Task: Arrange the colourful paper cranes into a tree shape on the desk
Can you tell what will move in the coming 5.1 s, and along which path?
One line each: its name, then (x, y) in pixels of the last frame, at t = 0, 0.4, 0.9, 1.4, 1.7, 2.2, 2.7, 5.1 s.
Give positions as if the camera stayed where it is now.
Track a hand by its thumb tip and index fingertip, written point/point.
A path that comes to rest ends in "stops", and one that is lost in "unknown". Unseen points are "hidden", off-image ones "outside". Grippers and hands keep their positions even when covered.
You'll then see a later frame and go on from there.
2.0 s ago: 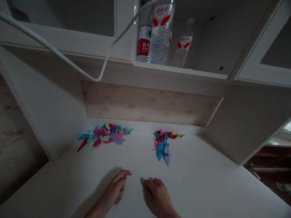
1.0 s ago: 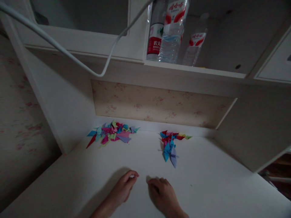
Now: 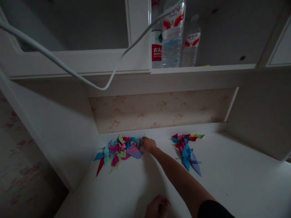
pale turquoise paper crane: (146, 141) (145, 140) (188, 160) (204, 153) (198, 152) (196, 151) (196, 151) (203, 150)
right hand: (141, 145)/(142, 141) (150, 141)/(147, 138) (192, 159)/(189, 158) (209, 153)/(206, 153) (203, 152)/(200, 151) (202, 152)/(199, 151) (203, 153)/(200, 151) (206, 149)/(207, 152)

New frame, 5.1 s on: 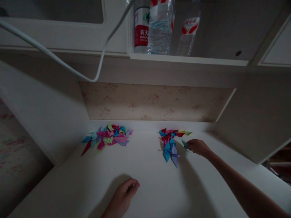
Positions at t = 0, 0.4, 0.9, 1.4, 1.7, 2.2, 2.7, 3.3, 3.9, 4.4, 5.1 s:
pale turquoise paper crane: (185, 145) (182, 148) (178, 145) stops
bright blue paper crane: (123, 129) (123, 129) (123, 129) (123, 129) (123, 129) (123, 129) (124, 126) (140, 151) (172, 134) (182, 133) (180, 136)
left hand: (138, 183)/(139, 188) (138, 183)/(138, 188) (138, 184)/(139, 188) (138, 184)/(139, 188) (139, 176)/(140, 180) (125, 135)/(126, 135) (127, 131)/(127, 128) (142, 151)/(140, 150) (175, 137)/(175, 132) (184, 131)/(184, 130) (183, 136)/(181, 134)
right hand: (187, 144)/(187, 147) (181, 143)/(180, 144) (179, 143)/(177, 142) (187, 145)/(184, 144) (189, 164)/(185, 164) (180, 168)/(176, 169) (180, 167)/(176, 169) (180, 171)/(176, 173) (179, 169)/(175, 171) stops

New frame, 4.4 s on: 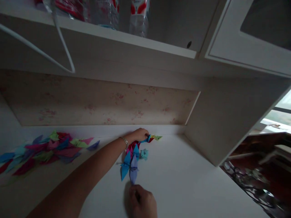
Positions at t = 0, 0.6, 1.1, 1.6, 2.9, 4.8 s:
bright blue paper crane: (148, 139) (147, 143) (147, 147) hidden (139, 147) (139, 147)
left hand: (150, 138)/(150, 136) (148, 143)/(148, 140) (145, 145)/(150, 144) unknown
right hand: (133, 191)/(129, 193) (132, 190)/(128, 192) (134, 191)/(128, 192) (133, 190)/(129, 192) (127, 196)/(128, 194) unknown

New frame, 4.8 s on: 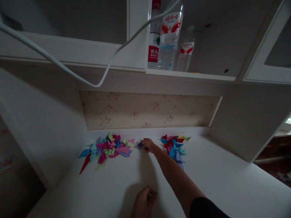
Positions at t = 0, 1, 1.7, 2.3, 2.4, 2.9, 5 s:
left hand: (157, 193)/(156, 197) (155, 188)/(154, 194) (154, 187)/(152, 195) (155, 188)/(152, 198) (156, 189)/(152, 198) (158, 190)/(154, 200) (155, 186)/(153, 198)

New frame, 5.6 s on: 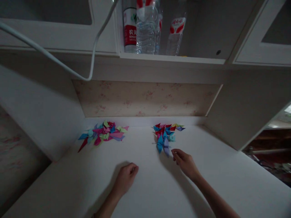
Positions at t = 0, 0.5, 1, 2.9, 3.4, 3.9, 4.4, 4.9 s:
left hand: (138, 167)/(137, 175) (137, 168)/(138, 174) (137, 167)/(137, 173) (174, 128)/(172, 128) (177, 131)/(175, 128) (176, 128)/(173, 125) (153, 140)/(152, 146) (119, 162)/(111, 173)
right hand: (173, 152)/(171, 153) (153, 166)/(150, 169) (152, 170)/(149, 169) (155, 168)/(150, 169) (154, 168)/(149, 167) (155, 168)/(149, 168) (155, 166)/(150, 169) (151, 167)/(150, 171)

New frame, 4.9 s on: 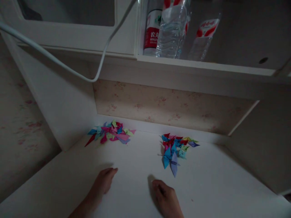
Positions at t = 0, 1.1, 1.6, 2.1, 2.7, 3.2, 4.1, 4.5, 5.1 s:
light green paper crane: (129, 132) (129, 132) (129, 132) (127, 134) (132, 149) (140, 167) (165, 176) stops
left hand: (119, 168)/(110, 178) (119, 171)/(114, 180) (121, 172)/(115, 180) (121, 171)/(115, 180) (121, 171)/(116, 179) (123, 171)/(117, 180) (123, 172)/(115, 180) stops

